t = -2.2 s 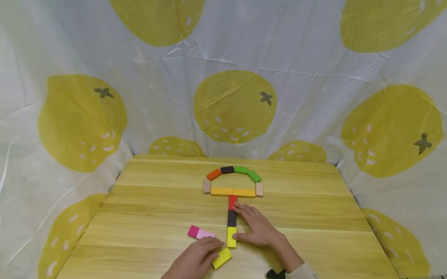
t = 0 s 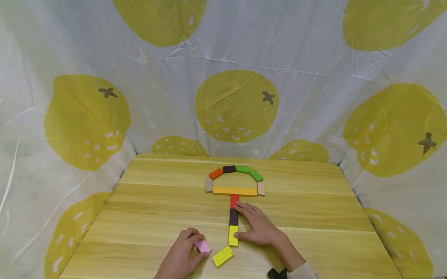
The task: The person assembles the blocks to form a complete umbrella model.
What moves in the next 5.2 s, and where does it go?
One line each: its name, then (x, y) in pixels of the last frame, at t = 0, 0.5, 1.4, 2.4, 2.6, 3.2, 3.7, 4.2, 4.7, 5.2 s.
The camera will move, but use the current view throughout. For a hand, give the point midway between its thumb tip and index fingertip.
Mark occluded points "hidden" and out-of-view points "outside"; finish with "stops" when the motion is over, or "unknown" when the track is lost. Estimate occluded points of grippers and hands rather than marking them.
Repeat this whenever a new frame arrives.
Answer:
small magenta block: (193, 231) (193, 231) (193, 231) (193, 231) (193, 231) (194, 237) (192, 235) (193, 230) (200, 224) (204, 226)
left hand: (201, 249) (206, 249) (209, 258) (211, 262) (212, 262) (198, 242) (192, 238) (193, 232) (200, 225) (201, 227)

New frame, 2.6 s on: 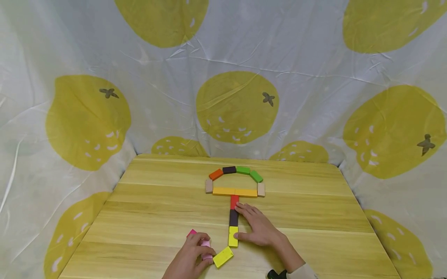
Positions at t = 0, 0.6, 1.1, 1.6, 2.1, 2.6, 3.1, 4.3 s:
small magenta block: (192, 232) (194, 238) (192, 236) (193, 230) (200, 224) (204, 226) (203, 230) (204, 232)
left hand: (212, 262) (199, 242) (192, 238) (193, 232) (200, 225) (201, 227) (201, 231) (202, 233)

